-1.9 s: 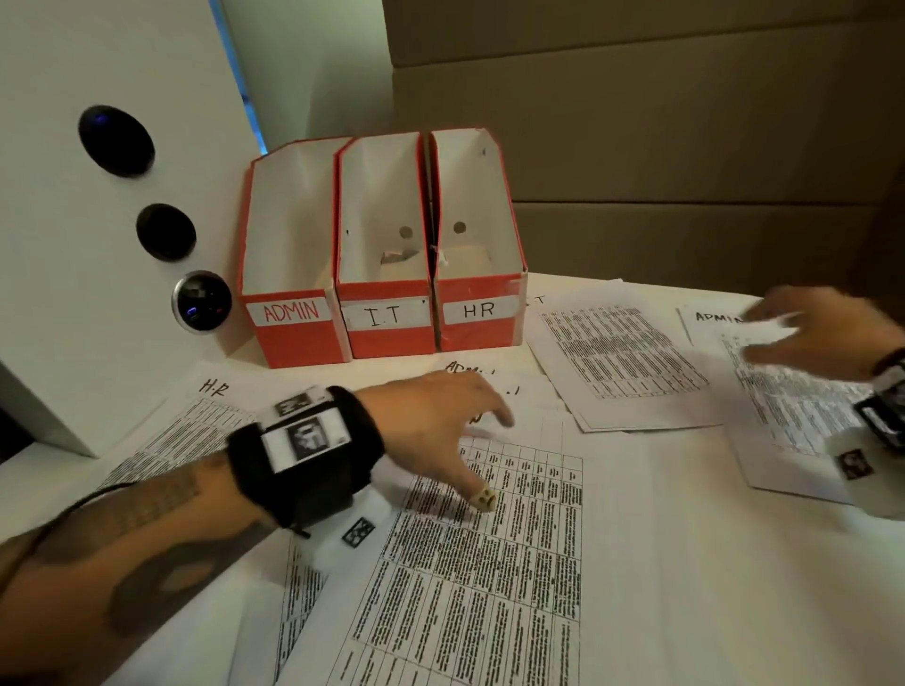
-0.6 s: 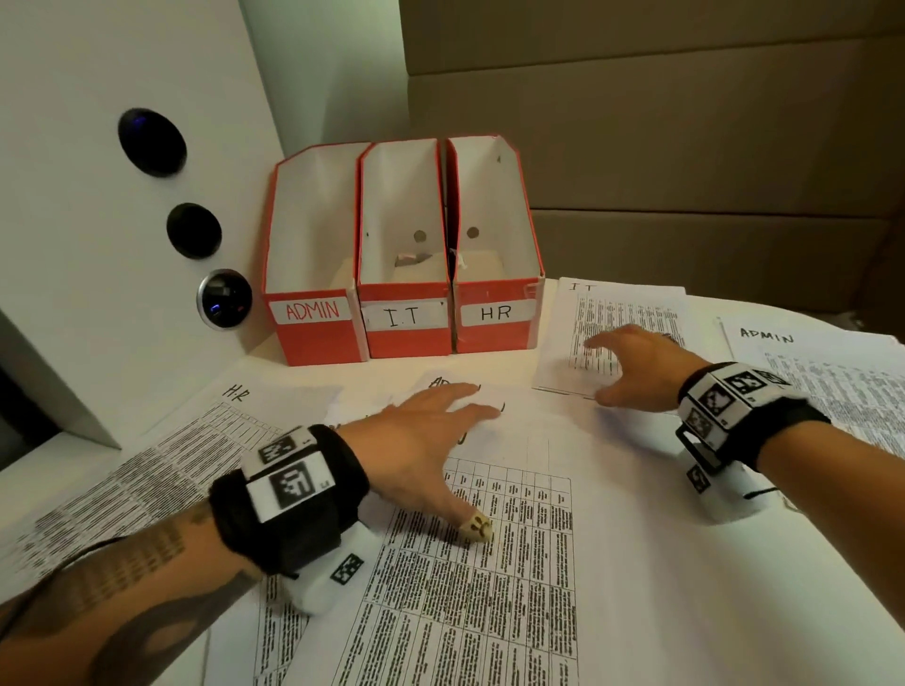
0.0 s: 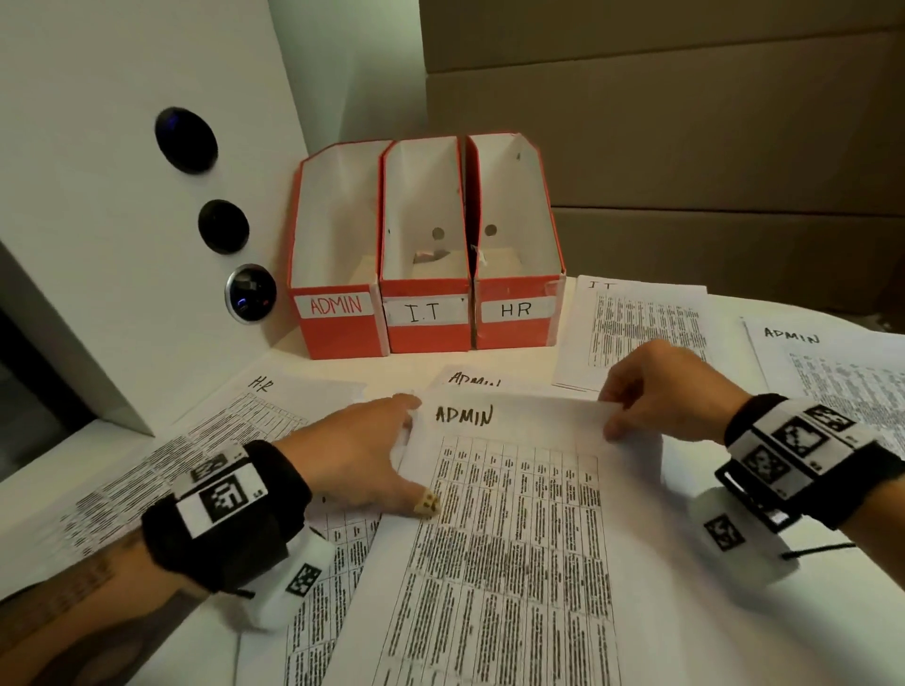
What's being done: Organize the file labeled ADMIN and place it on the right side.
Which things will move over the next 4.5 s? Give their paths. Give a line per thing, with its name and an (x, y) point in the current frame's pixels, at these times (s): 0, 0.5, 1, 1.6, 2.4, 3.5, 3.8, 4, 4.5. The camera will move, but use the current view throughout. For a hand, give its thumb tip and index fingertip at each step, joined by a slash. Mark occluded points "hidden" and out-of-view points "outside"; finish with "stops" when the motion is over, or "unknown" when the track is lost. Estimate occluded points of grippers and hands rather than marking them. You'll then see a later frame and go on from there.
first bundle of ADMIN sheets: (502, 552) (515, 519) (540, 531) (667, 565) (661, 563) (700, 553) (675, 539) (694, 539) (667, 537)
left hand: (440, 509)/(423, 396) (430, 401)/(423, 403) (418, 364)/(422, 363) (457, 472)/(465, 392) (446, 394)/(458, 389) (452, 422)/(461, 396) (485, 363)/(487, 356) (483, 353)/(482, 348) (496, 357)/(501, 353)
right hand: (603, 436)/(604, 415) (614, 392)/(621, 381) (656, 408)/(650, 403) (690, 427)/(693, 411) (673, 421)/(681, 418) (710, 416)/(706, 395) (705, 411)/(680, 391) (726, 410)/(712, 388) (703, 393)/(698, 366)

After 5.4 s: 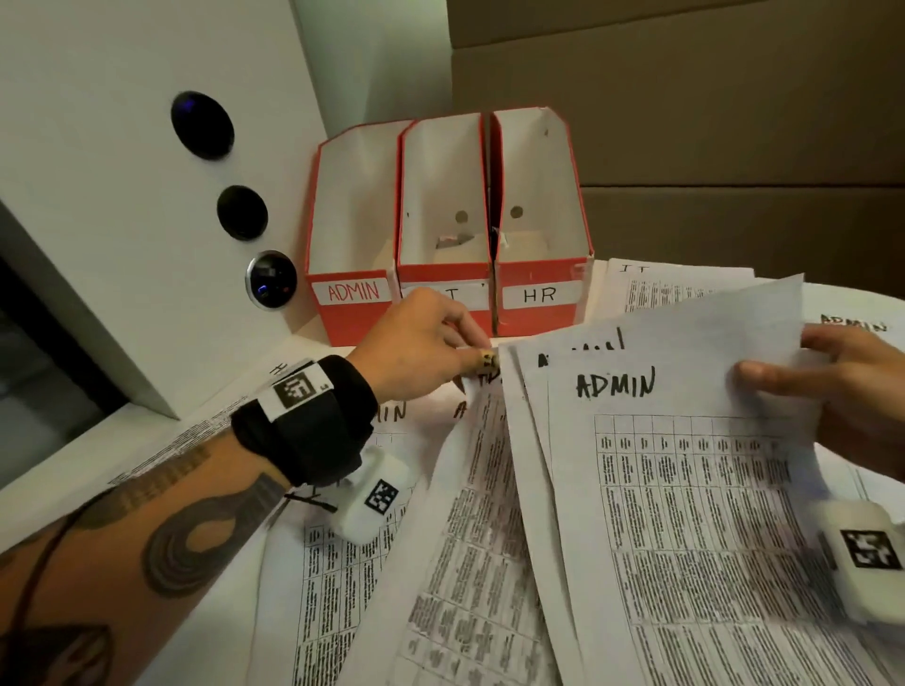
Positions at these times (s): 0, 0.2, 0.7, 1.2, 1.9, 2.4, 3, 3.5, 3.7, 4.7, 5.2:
first bundle of ADMIN sheets: (686, 516) (689, 520) (732, 513) (732, 524) (672, 521) (680, 523) (694, 499) (674, 520) (677, 512) (683, 514) (685, 516)
left hand: (490, 362)/(485, 358) (489, 333)/(484, 325) (516, 392)/(511, 365) (482, 424)/(492, 392) (488, 326)/(484, 302) (493, 318)/(497, 302) (465, 349)/(468, 322) (502, 356)/(504, 333) (501, 355)/(505, 331) (501, 351)/(522, 329) (510, 324)/(521, 326)
right hand: (738, 372)/(717, 351) (739, 376)/(710, 361) (778, 367)/(786, 326) (781, 369)/(770, 340) (733, 382)/(715, 354) (720, 381)/(721, 357) (768, 366)/(766, 341) (755, 386)/(726, 347) (767, 382)/(733, 330) (783, 398)/(739, 352) (774, 397)/(739, 359)

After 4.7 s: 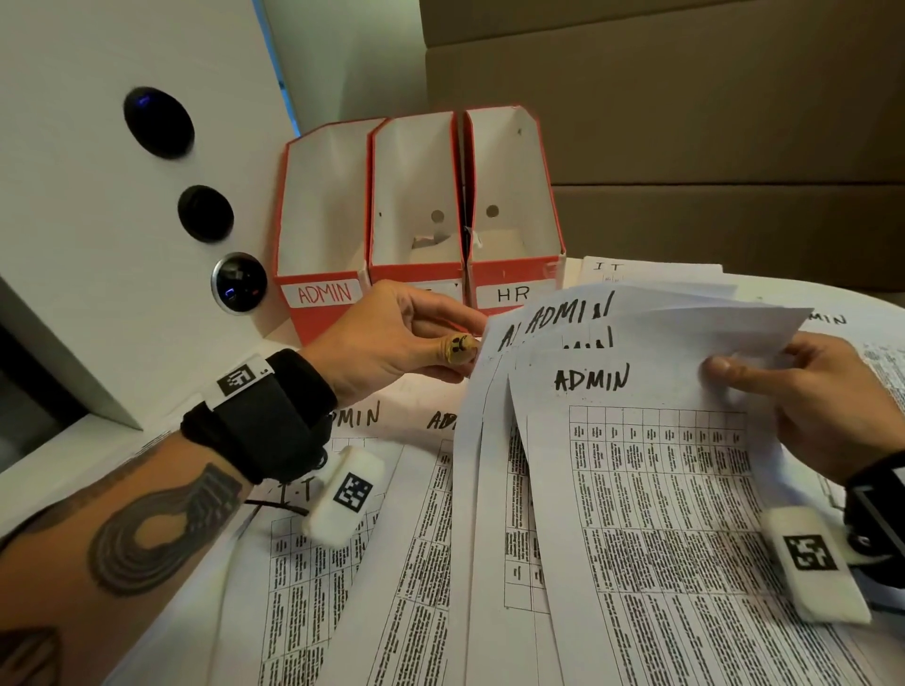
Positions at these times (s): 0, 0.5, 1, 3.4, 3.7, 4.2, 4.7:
first bundle of ADMIN sheets: (651, 509) (651, 512) (653, 513) (557, 250) (548, 206) hidden hidden
left hand: (469, 351)/(490, 329) (475, 324)/(489, 325) (478, 323)/(487, 329) (479, 207)/(464, 155) (448, 185)/(437, 148) unknown
right hand: (743, 391)/(705, 346) (735, 390)/(704, 354) (711, 377)/(709, 356) (726, 260)/(727, 194) (666, 169)/(672, 114) unknown

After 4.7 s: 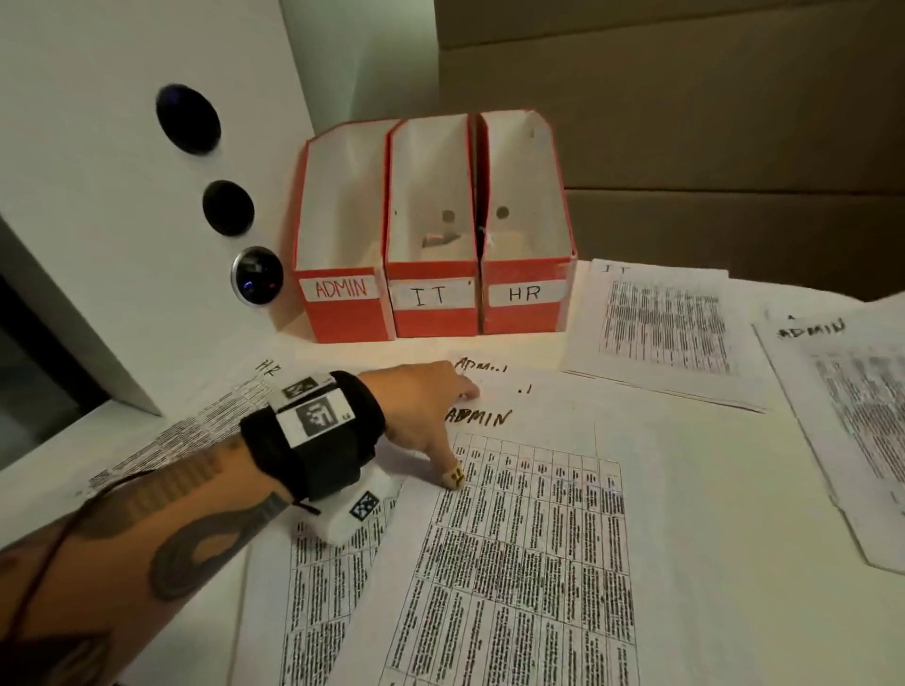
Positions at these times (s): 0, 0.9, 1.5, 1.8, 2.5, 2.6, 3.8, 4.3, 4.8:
second bundle of ADMIN sheets: (516, 559) (556, 514) (584, 482) (622, 487) (621, 515) (629, 506) hidden hidden hidden

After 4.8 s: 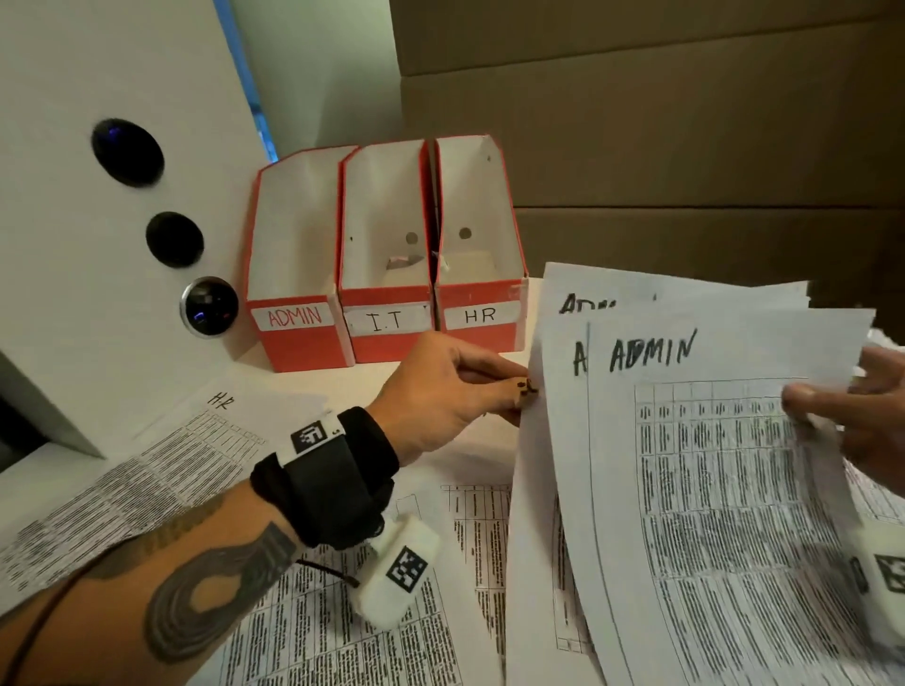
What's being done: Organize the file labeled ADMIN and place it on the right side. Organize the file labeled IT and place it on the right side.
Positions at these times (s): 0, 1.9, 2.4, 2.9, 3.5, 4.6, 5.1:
bundle of IT sheets: (339, 629) (339, 629) (339, 629) (393, 550) (468, 437) (385, 437) (312, 434)

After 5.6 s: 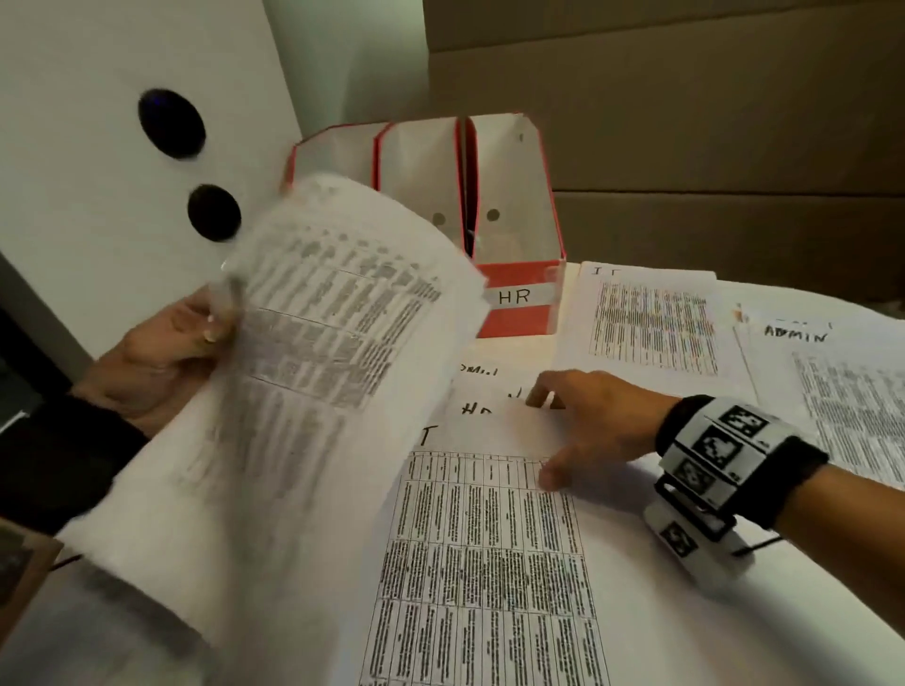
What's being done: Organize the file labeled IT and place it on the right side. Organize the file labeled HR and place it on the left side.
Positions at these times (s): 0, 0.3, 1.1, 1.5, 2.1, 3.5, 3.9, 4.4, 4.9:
bundle of IT sheets: (304, 403) (324, 411) (440, 359) (373, 317) (508, 192) (660, 331) (632, 262) stops
bundle of HR sheets: (552, 557) (552, 557) (552, 557) (552, 557) (552, 557) (552, 557) (494, 418) (505, 395) (507, 432)
left hand: (256, 309)/(253, 325) (257, 323)/(278, 306) (320, 308)/(349, 308) (297, 262)/(318, 247) (419, 223)/(416, 208) (478, 547)/(429, 452) (416, 366)/(419, 341) (408, 324)/(425, 322) (421, 365)/(422, 335)
right hand: (534, 483)/(528, 411) (557, 403)/(558, 392) (523, 191)/(496, 184) (559, 130)/(505, 200) (609, 192)/(630, 120) (725, 308)/(735, 310) (600, 298)/(595, 295) (646, 308)/(654, 298) (599, 348)/(624, 354)

